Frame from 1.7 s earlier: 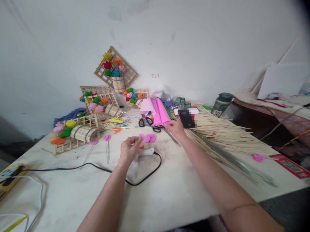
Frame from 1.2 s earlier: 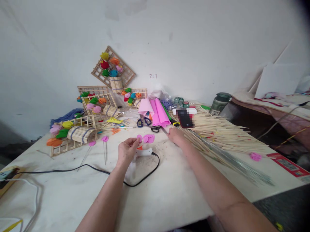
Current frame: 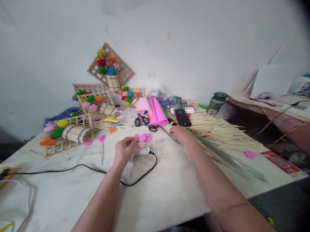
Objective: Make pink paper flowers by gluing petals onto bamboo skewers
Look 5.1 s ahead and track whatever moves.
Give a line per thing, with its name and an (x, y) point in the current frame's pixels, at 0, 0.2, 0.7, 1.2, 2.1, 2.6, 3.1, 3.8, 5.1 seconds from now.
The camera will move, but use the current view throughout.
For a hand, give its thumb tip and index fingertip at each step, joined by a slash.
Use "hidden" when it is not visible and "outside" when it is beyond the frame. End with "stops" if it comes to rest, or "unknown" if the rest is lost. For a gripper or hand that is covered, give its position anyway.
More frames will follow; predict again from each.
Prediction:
pink paper flower on a skewer: (137, 137) (137, 137) (137, 137) (137, 138) (137, 137) (137, 138) (137, 137) (140, 137) (148, 146)
thin metal wire: hidden hidden hidden hidden hidden hidden (173, 133) (145, 142) hidden
left hand: (138, 138)/(138, 140) (139, 138)/(138, 141) (138, 138)/(138, 141) (139, 138)/(138, 141) (138, 138)/(138, 140) (139, 138)/(138, 141) (138, 138)/(138, 141) (138, 139)/(139, 139) (147, 147)/(149, 149)
right hand: (173, 133)/(171, 135) (173, 132)/(172, 134) (171, 133)/(172, 133) (173, 132)/(173, 134) (168, 129)/(170, 136) (173, 135)/(172, 134) (177, 134)/(175, 136) (145, 147)/(146, 148) (146, 139)/(146, 139)

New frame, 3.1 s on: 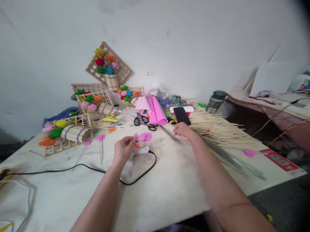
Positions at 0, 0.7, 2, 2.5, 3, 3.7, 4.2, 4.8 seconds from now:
pink paper flower on a skewer: (136, 137) (139, 137) (146, 145) (146, 146) (135, 136) (126, 134) stops
thin metal wire: (172, 132) (144, 142) hidden hidden (139, 146) (136, 149) stops
left hand: (137, 138)/(137, 140) (137, 138)/(138, 138) (146, 146)/(148, 148) (146, 146)/(148, 149) (135, 138)/(135, 138) (128, 136)/(128, 136) stops
right hand: (176, 133)/(174, 135) (144, 146)/(145, 147) (145, 138)/(145, 138) (144, 138)/(146, 139) (140, 147)/(140, 152) (138, 151)/(140, 155) stops

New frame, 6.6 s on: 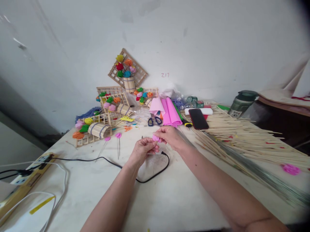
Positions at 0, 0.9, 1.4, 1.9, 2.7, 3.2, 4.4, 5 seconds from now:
pink paper flower on a skewer: (156, 138) (156, 139) (152, 134) (128, 128) (133, 131) (137, 134) stops
white hot glue gun: (156, 153) (156, 153) (156, 153) (144, 151) (150, 135) (150, 137) stops
left hand: (157, 142)/(157, 143) (157, 142)/(156, 144) (152, 140)/(150, 141) (132, 132)/(132, 132) (136, 135)/(136, 136) (139, 137)/(139, 138) stops
right hand: (154, 133)/(156, 136) (154, 134)/(156, 138) (155, 131)/(156, 137) (153, 158)/(147, 146) (151, 140)/(151, 141) (151, 140)/(153, 145) (149, 140)/(150, 144) (149, 140)/(152, 146)

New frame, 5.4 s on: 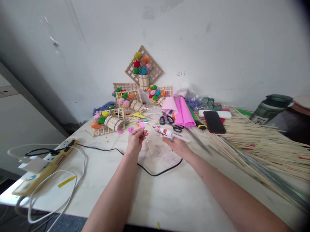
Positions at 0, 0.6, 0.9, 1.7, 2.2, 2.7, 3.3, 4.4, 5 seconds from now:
pink paper flower on a skewer: (142, 126) (142, 123) (146, 125) (153, 127) (155, 129) (155, 129) (155, 129) (168, 137) (169, 138)
white hot glue gun: (166, 133) (156, 145) (162, 148) stops
thin metal wire: hidden hidden hidden hidden hidden hidden (194, 124) (170, 130) (173, 130)
left hand: (145, 129)/(144, 130) (146, 128)/(144, 128) (149, 129)/(148, 129) (154, 133)/(154, 134) (156, 133)/(155, 135) (156, 134)/(155, 135) (156, 134)/(155, 135) (167, 142)/(166, 142) (169, 144)/(168, 145)
right hand: (162, 138)/(165, 140) (162, 151)/(158, 139) (165, 143)/(164, 142) (201, 133)/(199, 133) unknown

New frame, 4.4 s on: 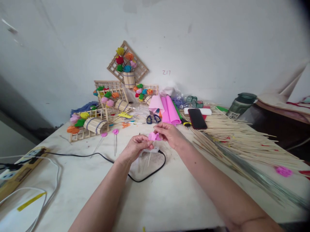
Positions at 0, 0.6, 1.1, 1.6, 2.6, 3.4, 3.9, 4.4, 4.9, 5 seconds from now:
pink paper flower on a skewer: (153, 137) (154, 138) (151, 135) (141, 129) stops
thin metal wire: (155, 130) (157, 129) (154, 139) (149, 139) hidden (150, 134) hidden hidden hidden hidden
left hand: (152, 142)/(151, 143) (153, 145)/(153, 146) (151, 140)/(150, 140) (143, 134)/(143, 133) stops
right hand: (155, 129)/(155, 130) (157, 127)/(160, 127) (151, 136)/(152, 139) (151, 140)/(153, 145) (150, 145)/(151, 149) (153, 132)/(154, 136) (150, 143)/(151, 147) stops

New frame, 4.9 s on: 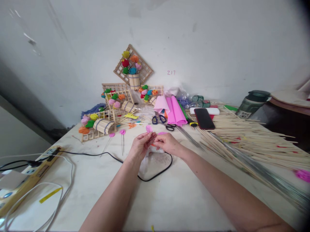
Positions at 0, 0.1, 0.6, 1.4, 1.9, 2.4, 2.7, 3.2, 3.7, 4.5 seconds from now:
pink paper flower on a skewer: (149, 130) (149, 129) (146, 128) (158, 133) (159, 134) (159, 134) (160, 134) (160, 134) (157, 131) (127, 124)
white hot glue gun: (153, 150) (153, 150) (153, 150) (153, 150) (153, 150) (153, 150) (153, 150) (153, 150) (153, 150) (155, 139)
left hand: (152, 135)/(152, 133) (152, 134)/(152, 133) (149, 133)/(148, 132) (159, 138)/(158, 138) (160, 139)/(160, 140) (160, 139)/(160, 140) (160, 140)/(160, 141) (161, 139)/(161, 141) (158, 136)/(158, 137) (130, 128)/(130, 127)
right hand: (155, 144)/(157, 148) (155, 143)/(156, 147) (152, 145)/(153, 151) (159, 129)/(159, 134) (159, 130)/(160, 135) (161, 132)/(160, 135) (161, 133)/(161, 135) (162, 133)/(161, 135) (162, 130)/(160, 134) (157, 143)/(157, 139)

